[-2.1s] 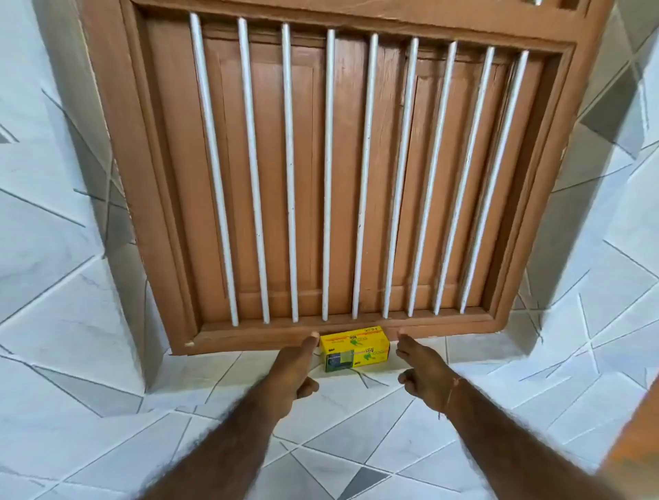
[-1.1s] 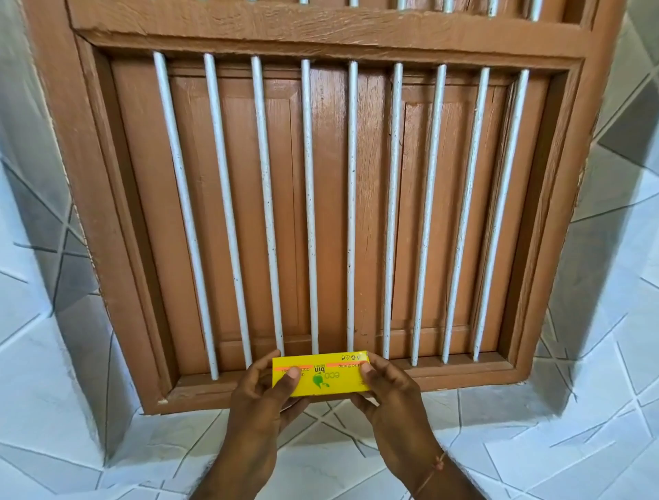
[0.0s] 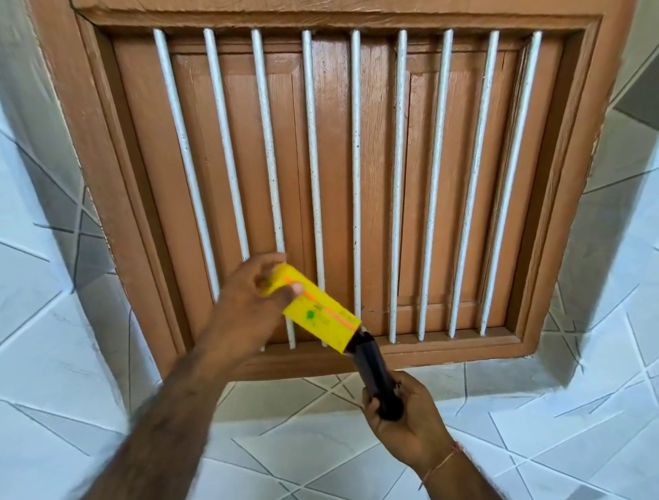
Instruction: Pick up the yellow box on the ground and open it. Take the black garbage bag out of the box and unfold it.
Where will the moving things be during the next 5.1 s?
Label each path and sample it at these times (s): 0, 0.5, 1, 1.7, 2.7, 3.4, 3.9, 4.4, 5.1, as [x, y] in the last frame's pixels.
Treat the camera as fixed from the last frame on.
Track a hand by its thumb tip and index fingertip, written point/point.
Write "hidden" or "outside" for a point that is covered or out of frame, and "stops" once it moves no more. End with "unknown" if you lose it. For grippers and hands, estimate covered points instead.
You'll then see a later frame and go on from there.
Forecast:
yellow cardboard box: [313, 307] [286, 384] [248, 391] stops
roll of black garbage bags: [375, 374] [397, 366] [345, 376] [357, 406] [374, 370] [392, 367] [398, 388] [401, 394] [407, 394]
single black garbage bag: hidden hidden hidden [323, 360] [350, 426] [339, 454] [320, 407] [292, 395] [290, 402]
left hand: [298, 283]/[291, 257] [262, 364]/[254, 375] [341, 362]/[334, 344] [308, 329]/[315, 333] [345, 347]/[356, 342] [359, 368]/[367, 350] [314, 337]/[316, 347] [271, 332]/[274, 346] [254, 349]/[251, 364]
right hand: [380, 374]/[368, 374] [411, 361]/[402, 362] [356, 366]/[358, 351] [354, 363]/[346, 362] [346, 370]/[330, 344] [366, 367]/[347, 341] [366, 368]/[356, 357] [373, 375]/[367, 364] [385, 371]/[373, 372]

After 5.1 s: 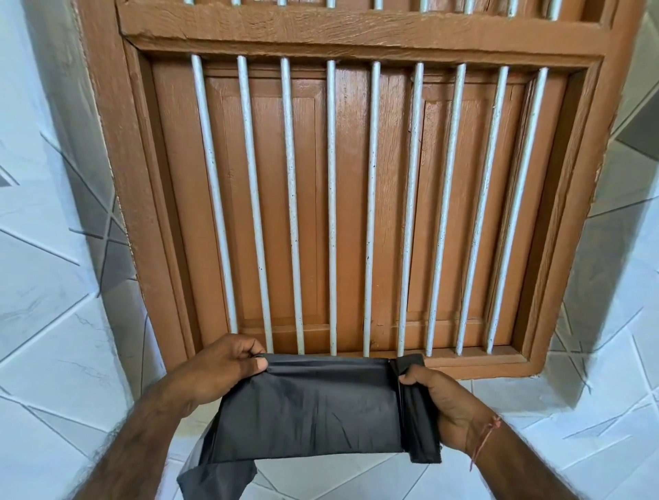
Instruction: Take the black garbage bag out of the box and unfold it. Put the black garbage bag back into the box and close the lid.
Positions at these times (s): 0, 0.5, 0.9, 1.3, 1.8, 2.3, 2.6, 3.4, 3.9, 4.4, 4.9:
yellow cardboard box: [281, 396] [281, 396] [281, 396] [281, 396] [281, 396] [281, 396] [300, 400] [375, 391] [366, 389] [360, 378] [355, 377]
roll of black garbage bags: [418, 408] [427, 404] [429, 406] [419, 396] [415, 394] [460, 380] [424, 387] [403, 337] [397, 365] [364, 372] [367, 364]
single black garbage bag: [304, 412] [302, 415] [297, 421] [344, 461] [367, 453] [287, 487] [284, 457] [332, 473] [327, 479] [332, 468] [331, 474]
left hand: [270, 357]/[267, 372] [262, 363]/[261, 376] [254, 376]/[250, 391] [364, 392]/[371, 361] [374, 364]/[369, 382] [298, 413]/[292, 428] [318, 406]/[335, 373] [373, 416]/[359, 353] [375, 407]/[359, 340] [374, 399]/[352, 333] [379, 399]/[363, 335]
right hand: [397, 384]/[383, 385] [404, 386]/[390, 382] [396, 372]/[394, 368] [372, 374]/[372, 366] [385, 345]/[386, 352] [454, 332]/[458, 347] [429, 368]/[421, 352] [408, 323]/[414, 308] [382, 361]/[400, 336] [388, 367]/[381, 357] [365, 362]/[387, 349]

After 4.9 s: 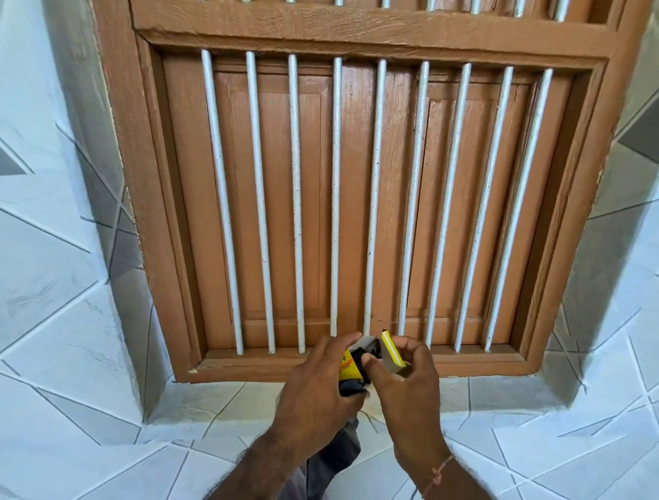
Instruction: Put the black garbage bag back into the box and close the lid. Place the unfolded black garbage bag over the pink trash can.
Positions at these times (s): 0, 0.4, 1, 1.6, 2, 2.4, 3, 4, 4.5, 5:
yellow cardboard box: [353, 364] [349, 363] [353, 357] [360, 347] [359, 348] [352, 382] stops
single black garbage bag: [327, 459] [326, 449] [326, 454] [326, 443] [325, 451] [316, 475] [310, 455] outside outside hidden
left hand: [377, 389]/[362, 328] [376, 386]/[364, 345] [378, 378]/[357, 323] [329, 366]/[329, 344] [327, 360]/[330, 344] [322, 390]/[326, 381] [297, 355]/[310, 359] [197, 352]/[171, 315] outside unknown
right hand: [364, 354]/[386, 341] [377, 344]/[378, 342] [365, 348]/[371, 345] [409, 336]/[403, 339] [391, 346]/[390, 337] [376, 392]/[378, 373] [339, 407]/[360, 379] outside outside unknown

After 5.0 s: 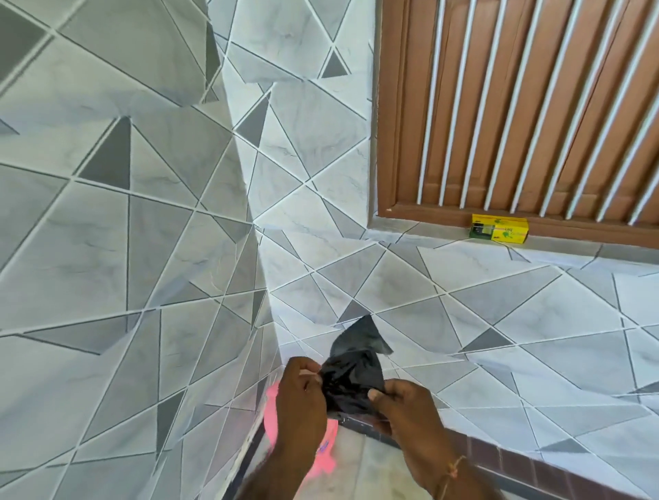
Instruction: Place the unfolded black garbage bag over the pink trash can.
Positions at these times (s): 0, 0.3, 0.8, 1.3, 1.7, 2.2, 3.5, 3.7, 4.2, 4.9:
single black garbage bag: [353, 373] [308, 406] [293, 442] [325, 428] [332, 411] [318, 416] [359, 385] [370, 410] [365, 406] [326, 434]
left hand: [311, 387]/[322, 372] [250, 403]/[261, 376] [291, 383]/[286, 355] [304, 374]/[312, 371] [309, 370]/[325, 363] [308, 368]/[310, 351] [242, 369]/[254, 368] [267, 358]/[286, 353] [303, 370]/[313, 371] [295, 361]/[314, 324]
right hand: [370, 396]/[365, 406] [363, 443]/[363, 456] [288, 426]/[294, 401] [309, 398]/[313, 386] [338, 365]/[334, 369] [322, 381]/[325, 371] [416, 349]/[412, 352] [402, 350]/[394, 347] [394, 347]/[390, 342] [319, 374]/[303, 346]

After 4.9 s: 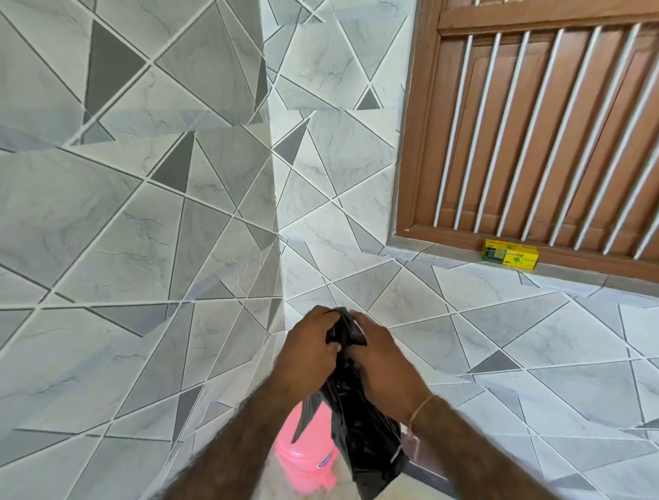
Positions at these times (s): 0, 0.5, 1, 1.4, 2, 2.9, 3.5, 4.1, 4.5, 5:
single black garbage bag: [355, 412] [350, 388] [369, 397] [372, 330] [360, 460] [276, 379] [266, 366] [259, 358] [285, 375] [300, 369]
left hand: [332, 346]/[348, 316] [269, 404]/[269, 398] [284, 388]/[295, 372] [288, 365]/[286, 355] [284, 432]/[272, 400] [198, 401]/[193, 379] [196, 399]/[192, 379] [217, 391]/[205, 380] [247, 411]/[240, 392] [274, 410]/[263, 385]
right hand: [350, 361]/[336, 336] [421, 355]/[415, 348] [454, 375]/[451, 360] [450, 362]/[451, 359] [439, 417]/[438, 410] [335, 357]/[340, 331] [314, 340]/[318, 324] [297, 333]/[287, 313] [311, 351]/[305, 332] [333, 368]/[328, 343]

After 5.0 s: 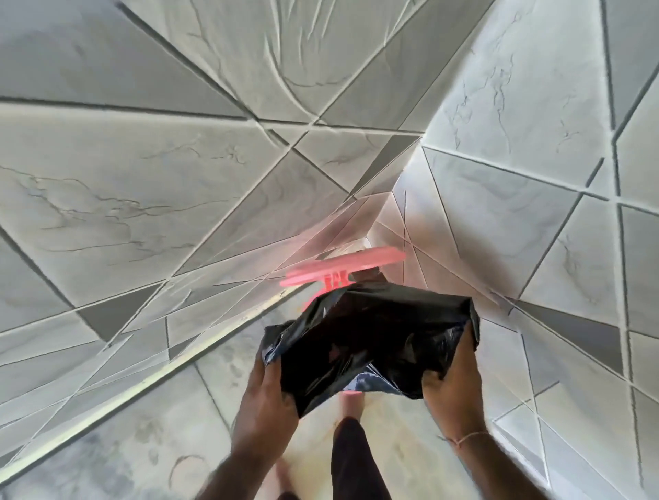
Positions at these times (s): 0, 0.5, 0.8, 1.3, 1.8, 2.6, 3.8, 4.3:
single black garbage bag: [369, 342] [362, 329] [355, 324] [355, 358] [349, 353] [347, 327] [347, 334] [339, 331]
left hand: [279, 400]/[282, 334] [309, 363]/[308, 317] [308, 357]/[303, 315] [324, 392]/[301, 361] [299, 378]/[283, 351] [306, 305]/[305, 314] [291, 336]/[300, 336] [262, 290]/[275, 290]
right hand: [435, 381]/[459, 316] [399, 361]/[415, 312] [389, 353]/[411, 311] [385, 375]/[413, 331] [397, 368]/[413, 330] [377, 288]/[377, 293] [403, 335]/[391, 341] [415, 282]/[407, 275]

